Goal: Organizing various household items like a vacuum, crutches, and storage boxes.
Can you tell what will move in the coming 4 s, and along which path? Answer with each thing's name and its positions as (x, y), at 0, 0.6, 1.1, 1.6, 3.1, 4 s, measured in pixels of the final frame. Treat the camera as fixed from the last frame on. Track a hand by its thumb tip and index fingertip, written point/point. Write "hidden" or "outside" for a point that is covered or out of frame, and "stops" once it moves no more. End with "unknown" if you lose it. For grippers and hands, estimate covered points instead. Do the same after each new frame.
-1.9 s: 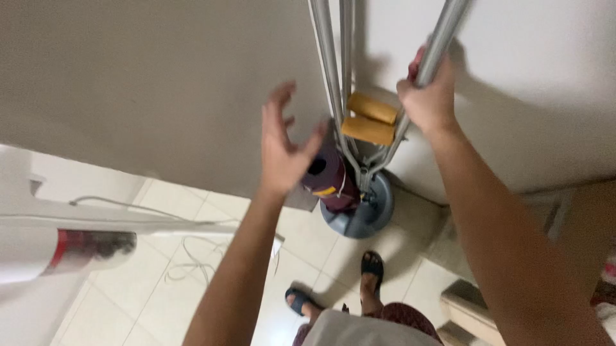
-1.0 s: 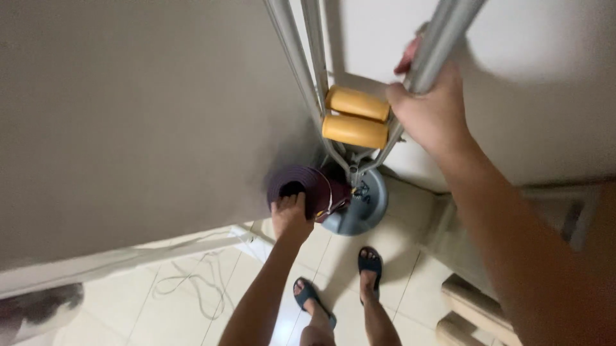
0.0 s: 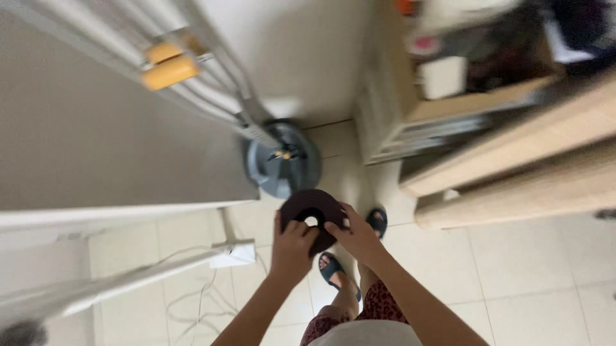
pair of metal crutches with yellow grips: (170, 67) (170, 67) (170, 67) (170, 67) (593, 250) outside
rolled maroon yoga mat: (312, 220) (433, 205) (452, 193) hidden (454, 206) (454, 206)
left hand: (312, 247)/(315, 233) (444, 228)/(452, 215) (397, 228)/(378, 194) (155, 101)/(71, 89) (600, 168)/(610, 146) outside
right hand: (326, 224)/(337, 205) (454, 219)/(450, 224) (435, 203)/(446, 199) (252, 122)/(276, 64) outside outside

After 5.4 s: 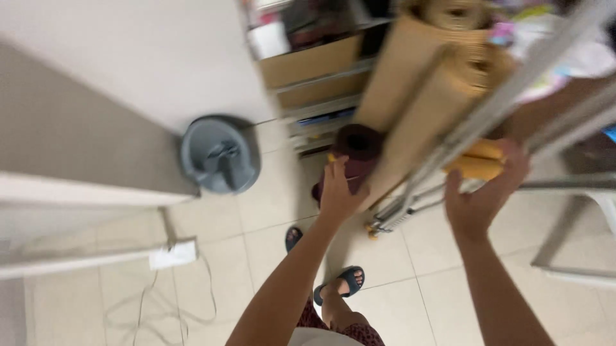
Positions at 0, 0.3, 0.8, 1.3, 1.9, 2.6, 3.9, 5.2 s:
pair of metal crutches with yellow grips: (476, 161) (405, 232) stops
rolled maroon yoga mat: (348, 161) (345, 174) (337, 190) stops
round blue-grey baby floor seat: (220, 156) (220, 156) (220, 156) (220, 156) (177, 163) (201, 226) outside outside
white corded stick vacuum: (48, 265) (48, 265) (48, 265) (48, 265) (48, 265) (48, 265) (48, 265) outside
left hand: (367, 187)/(345, 157) (285, 213)/(261, 193) (203, 250)/(187, 243) (216, 208)/(199, 209) (216, 202)/(199, 200) (238, 257)/(224, 263) outside outside
right hand: (457, 169)/(500, 149) (311, 194)/(310, 175) (244, 224)/(249, 215) (234, 183)/(242, 167) (231, 167)/(239, 156) (242, 217)/(251, 203) outside outside

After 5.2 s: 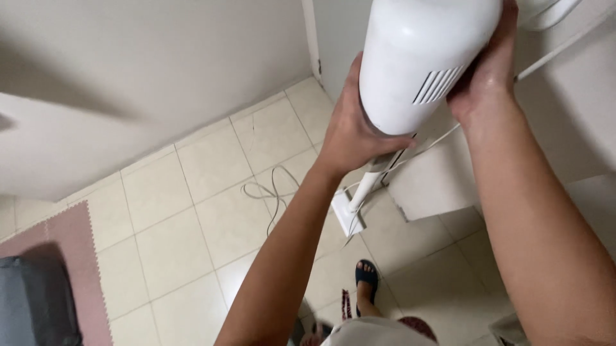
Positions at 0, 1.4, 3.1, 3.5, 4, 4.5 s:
white corded stick vacuum: (404, 106) (351, 146) (570, 289) (553, 296) (606, 273) (599, 291)
left hand: (420, 149)/(359, 54) (373, 145)/(368, 54) outside (547, 295)/outside outside outside

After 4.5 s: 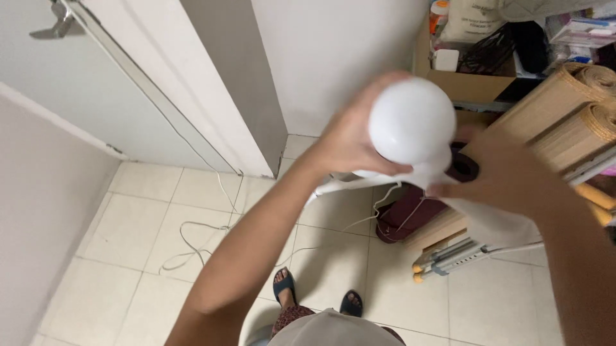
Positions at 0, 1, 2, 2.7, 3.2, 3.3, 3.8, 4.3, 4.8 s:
white corded stick vacuum: (399, 139) (333, 157) (316, 162) (297, 155) (291, 162) (286, 166) (301, 179) (319, 199) (319, 240)
left hand: (406, 167)/(405, 72) (380, 204)/(384, 124) (362, 225)/(342, 151) (333, 217)/(309, 149) (333, 229)/(308, 157) (331, 235)/(303, 158) (331, 253)/(316, 178) (282, 223)/(291, 219) (286, 237)/(318, 244)
right hand: (421, 199)/(437, 162) (365, 230)/(372, 234) (322, 219)/(326, 220) (312, 216)/(316, 217) (323, 236)/(326, 246) (321, 239)/(324, 252) (316, 245)/(320, 249) (320, 272)/(324, 275) (317, 312)/(326, 325)

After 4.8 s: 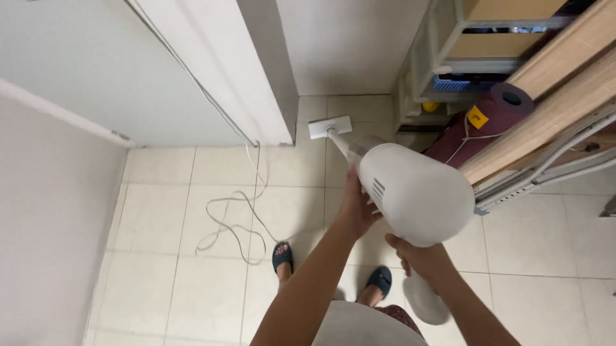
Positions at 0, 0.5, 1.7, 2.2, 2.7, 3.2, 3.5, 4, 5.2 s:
white corded stick vacuum: (380, 168) (377, 167) (397, 155) (419, 186) (413, 175) (412, 154) (419, 175) (438, 211) (452, 229)
left hand: (349, 167)/(374, 175) (352, 184)/(381, 196) (372, 168)/(393, 188) (398, 199)/(422, 224) (390, 188)/(412, 212) (386, 167)/(407, 185) (395, 190)/(415, 208) (409, 224)/(430, 246) (425, 225)/(450, 261)
right hand: (387, 237)/(397, 248) (377, 237)/(375, 234) (381, 215)/(384, 219) (410, 261)/(416, 262) (397, 242)/(400, 240) (397, 224)/(398, 224) (406, 269)/(407, 266) (416, 286)/(420, 284) (462, 306)/(457, 311)

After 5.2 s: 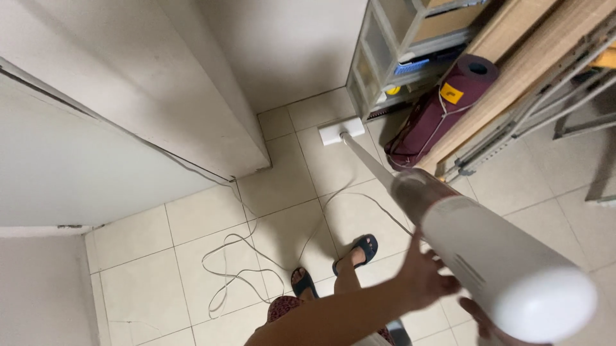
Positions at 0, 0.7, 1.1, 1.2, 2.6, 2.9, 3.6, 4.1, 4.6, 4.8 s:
white corded stick vacuum: (438, 211) (417, 147) (442, 140) (459, 153) (393, 100) (397, 82) (408, 72) (396, 95) (440, 77) (449, 82)
left hand: (416, 225)/(450, 247) (401, 168)/(428, 175) (427, 156)/(448, 169) (443, 161)/(467, 181) (378, 117)/(405, 101) (380, 96)/(402, 86) (396, 78)/(418, 64) (387, 100)/(400, 79) (432, 79)/(444, 74) (439, 97)/(449, 95)
right hand: (479, 285)/(476, 289) (441, 208)/(445, 208) (470, 205)/(472, 204) (493, 216)/(494, 213) (477, 111)/(460, 96) (474, 103)/(448, 84) (485, 89)/(465, 75) (450, 109)/(447, 103) (513, 106)/(501, 98) (518, 114)/(510, 109)

